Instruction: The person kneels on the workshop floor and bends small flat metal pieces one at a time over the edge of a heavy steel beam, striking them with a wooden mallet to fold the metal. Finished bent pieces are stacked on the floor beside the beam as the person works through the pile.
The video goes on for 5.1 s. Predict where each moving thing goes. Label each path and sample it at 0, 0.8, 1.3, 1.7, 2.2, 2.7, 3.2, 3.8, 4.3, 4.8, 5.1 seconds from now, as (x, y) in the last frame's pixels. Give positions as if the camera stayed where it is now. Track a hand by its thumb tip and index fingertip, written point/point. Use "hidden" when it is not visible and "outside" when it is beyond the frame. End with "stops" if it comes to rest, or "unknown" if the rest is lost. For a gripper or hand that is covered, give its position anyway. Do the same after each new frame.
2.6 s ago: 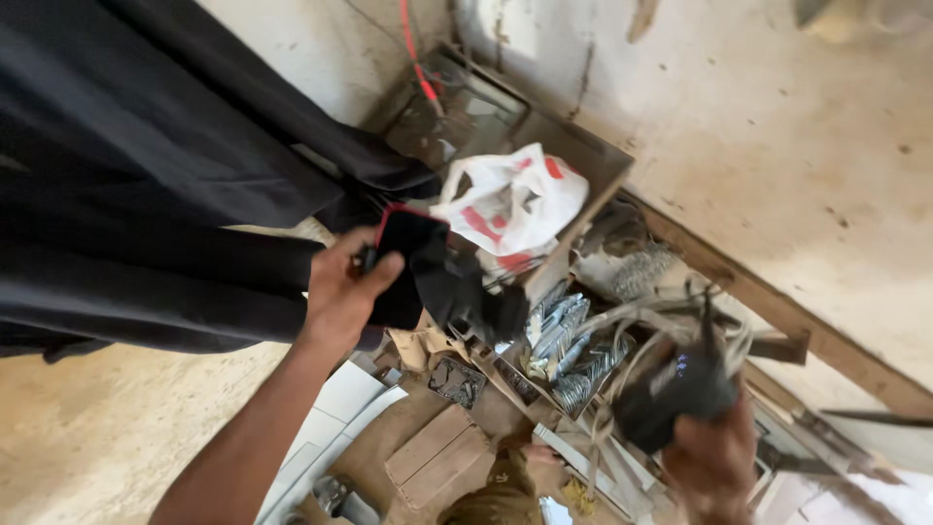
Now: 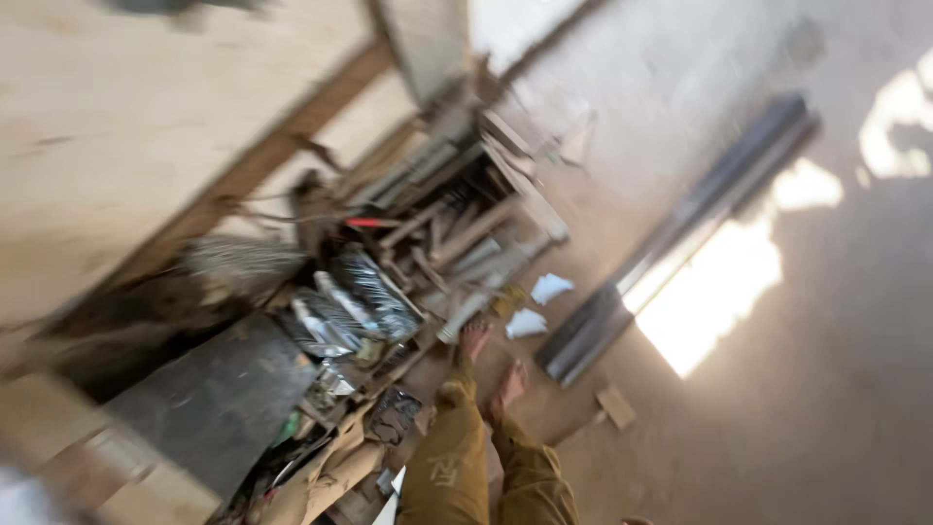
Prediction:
small triangular sheet-metal piece: hidden hidden hidden hidden (525, 333) (539, 351) (527, 320) (526, 327) (547, 346) (550, 347) (568, 336)
left hand: (338, 501)/(323, 493) (549, 305)/(547, 297) (523, 340)/(533, 318) (533, 335)/(542, 317) (526, 336)/(534, 322) (534, 356)/(549, 347) (532, 336)/(532, 314) (526, 334)/(528, 320) (539, 360)/(556, 346) (549, 358)/(557, 341) (570, 340)/(577, 325)
right hand: (580, 473)/(581, 473) (586, 376)/(593, 375) (590, 377)/(591, 374) (588, 375)/(590, 373) (588, 386)/(595, 385) (543, 351)/(560, 338) (562, 359)/(574, 352) (556, 360)/(564, 355) (559, 355)/(576, 349) (558, 351)/(577, 344) (546, 358)/(572, 343)

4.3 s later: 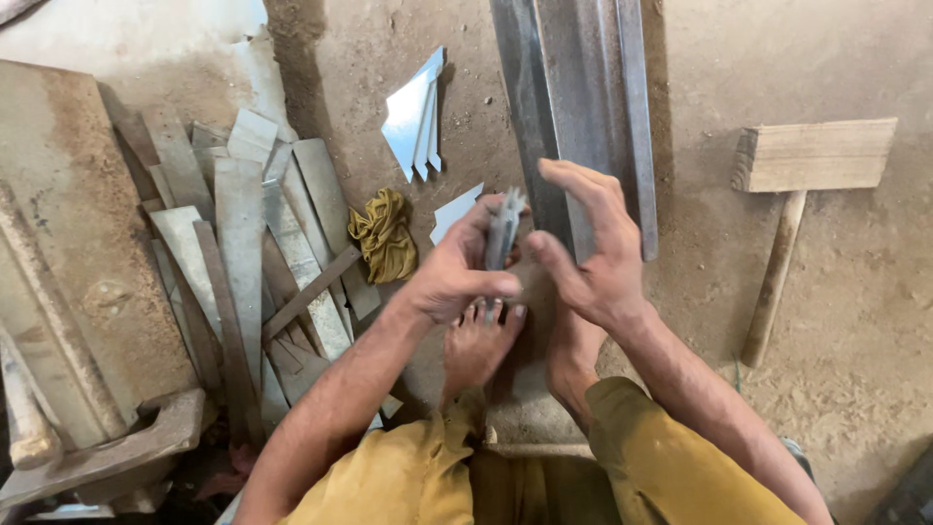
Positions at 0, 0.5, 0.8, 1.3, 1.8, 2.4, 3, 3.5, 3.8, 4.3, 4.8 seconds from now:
wooden mallet: (809, 163) (809, 163) (809, 163) (809, 163) (809, 163) (809, 163) (722, 187) (823, 200) (788, 163) outside (706, 150)
small triangular sheet-metal piece: (503, 233) (510, 225) (526, 150) (527, 157) (525, 156) (494, 124) (544, 140) stops
left hand: (517, 281)/(524, 206) (537, 241)/(523, 184) (538, 156)/(518, 106) (526, 182)/(516, 122) (521, 182)/(508, 124) (498, 118)/(476, 49) (544, 153)/(537, 96) (551, 148)/(541, 88) (553, 140)/(545, 83) stops
right hand: (537, 231)/(554, 176) (525, 227)/(546, 158) (540, 238)/(546, 156) (535, 226)/(547, 166) (535, 223)/(548, 167) (717, 215)/(800, 183) (681, 326)/(673, 323) (594, 263)/(605, 258) (700, 279)/(677, 291) (626, 258)/(631, 229) (671, 259)/(676, 225)

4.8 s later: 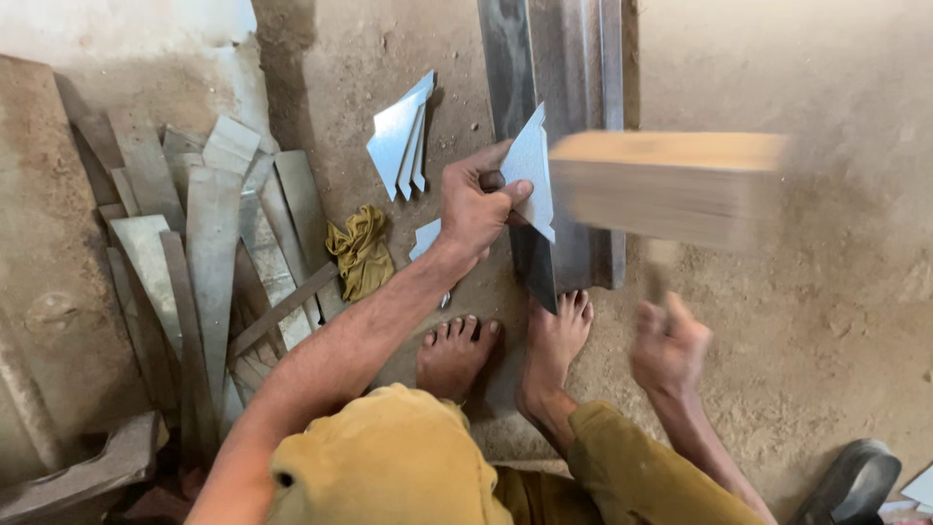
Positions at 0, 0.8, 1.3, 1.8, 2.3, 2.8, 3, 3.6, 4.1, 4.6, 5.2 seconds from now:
wooden mallet: (666, 194) (867, 359) (871, 412) (821, 268) (823, 307) (805, 148) (822, 339) (617, 139) (623, 108) (678, 137) (842, 398)
small triangular sheet-metal piece: (529, 171) (528, 173) (528, 167) (527, 169) (527, 166) (527, 167) (527, 169) (529, 177) (520, 153) (522, 131) (523, 156)
left hand: (536, 175)/(530, 124) (540, 175)/(536, 132) (560, 167)/(552, 142) (558, 169)/(552, 148) (560, 165)/(550, 144) (562, 167)/(534, 131) (560, 173)/(519, 116) (557, 164)/(536, 117) (538, 192)/(525, 110) (543, 128)/(521, 111) (551, 150)/(527, 123)
right hand: (633, 291)/(639, 260) (541, 287)/(544, 260) (536, 287)/(541, 258) (557, 279)/(566, 276) (757, 308)/(672, 303) (643, 265)/(626, 271) (550, 278)/(560, 258) (627, 274)/(643, 291) (627, 279)/(628, 295) (639, 286)/(631, 305) (545, 280)/(555, 262)

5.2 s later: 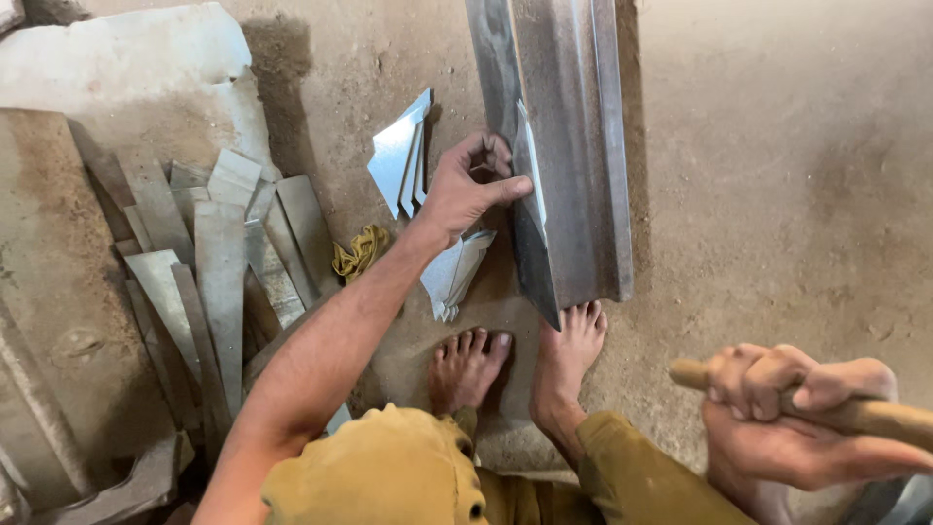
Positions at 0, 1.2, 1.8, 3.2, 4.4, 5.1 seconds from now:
wooden mallet: (875, 417) (878, 216) (827, 156) (746, 220) stops
small triangular sheet-metal piece: (528, 168) (525, 170) (523, 179) (379, 155) stops
small triangular sheet-metal piece: hidden hidden hidden (449, 261) (521, 309) (512, 209)
left hand: (554, 164)/(529, 136) (556, 181)/(516, 123) (554, 179)/(516, 113) (463, 281)/(436, 230) (512, 331)/(534, 271) (524, 226)/(498, 164)
right hand: (557, 290)/(566, 272) (721, 302)/(664, 314) (705, 270)/(637, 292) (553, 294)/(560, 278) (517, 301)/(533, 239) (523, 294)/(528, 220)

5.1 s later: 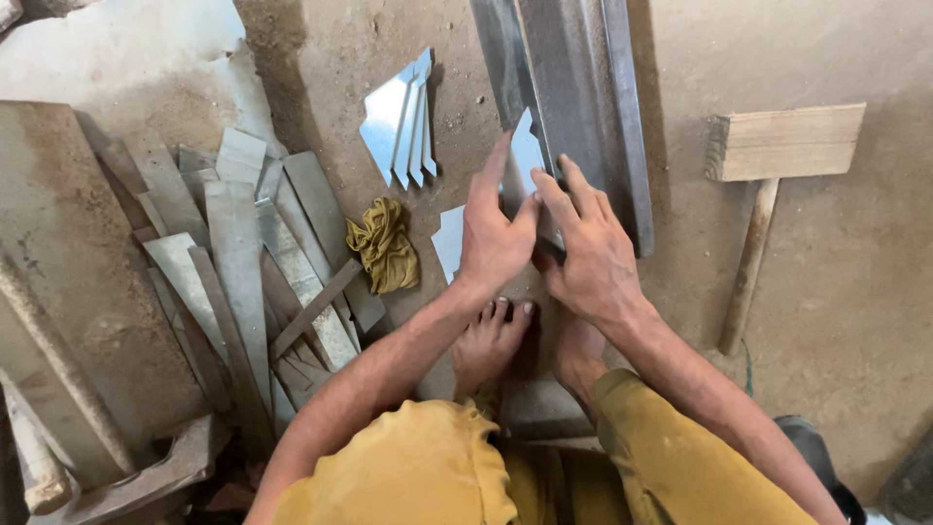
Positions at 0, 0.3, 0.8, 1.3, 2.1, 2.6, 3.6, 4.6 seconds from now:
wooden mallet: (781, 150) (781, 150) (781, 150) (781, 150) (726, 169) (814, 242) (928, 389) outside
small triangular sheet-metal piece: (526, 163) (517, 161) (515, 154) (516, 158) (532, 145) (539, 142) stops
left hand: (540, 181)/(508, 117) (519, 175)/(496, 119) (524, 175)/(515, 120) (506, 172)/(495, 115) (534, 158)/(521, 102) (539, 153)/(531, 97) (540, 149)/(537, 98) (544, 143)/(537, 91)
right hand: (544, 253)/(544, 173) (534, 236)/(538, 170) (529, 228)/(536, 172) (529, 231)/(546, 167) (678, 310)/(672, 309) (561, 249)/(567, 225) (563, 255)/(567, 227) (571, 248)/(575, 221)

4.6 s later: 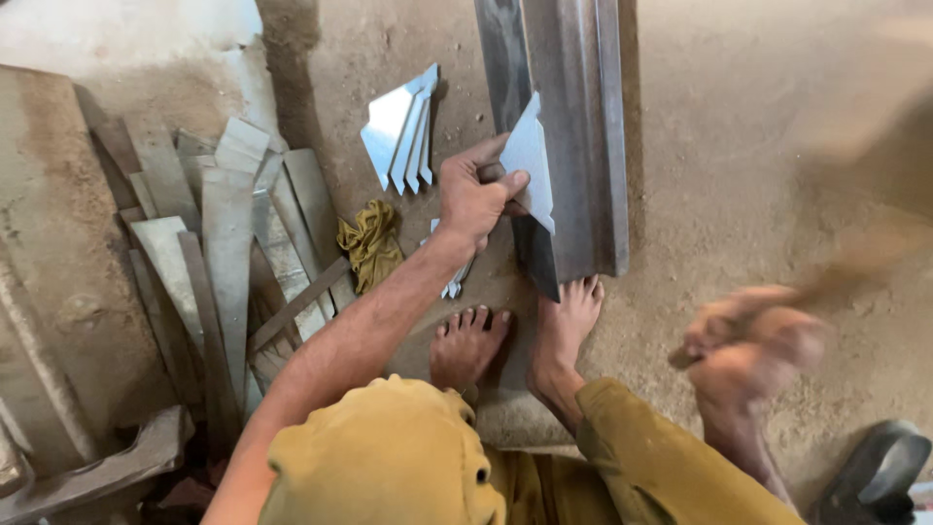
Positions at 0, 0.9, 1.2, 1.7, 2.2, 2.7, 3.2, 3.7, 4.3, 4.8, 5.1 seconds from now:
wooden mallet: (882, 175) (869, 337) (752, 134) (881, 299) (882, 179) (861, 284) (857, 138) (729, 156) (752, 158) (753, 189) (753, 189)
small triangular sheet-metal piece: (529, 160) (528, 157) (530, 156) (529, 155) (529, 160) (530, 158) (531, 162) (529, 158) (527, 161) (425, 113) (387, 118)
left hand: (534, 165)/(531, 118) (555, 161)/(546, 134) (556, 157)/(548, 137) (557, 157)/(547, 138) (561, 159)/(548, 136) (571, 167)/(530, 117) (566, 176)/(527, 124) (567, 176)/(525, 123) (563, 172)/(525, 118) (451, 147)/(409, 89) (418, 145)/(368, 76)
right hand: (551, 265)/(557, 240) (551, 271)/(558, 233) (548, 274)/(554, 250) (786, 320)/(710, 297) (775, 275)/(694, 284) (551, 248)/(574, 279) (759, 276)/(680, 287) (546, 270)/(555, 250) (671, 259)/(637, 286) (680, 273)/(719, 265) (677, 272)/(714, 270)

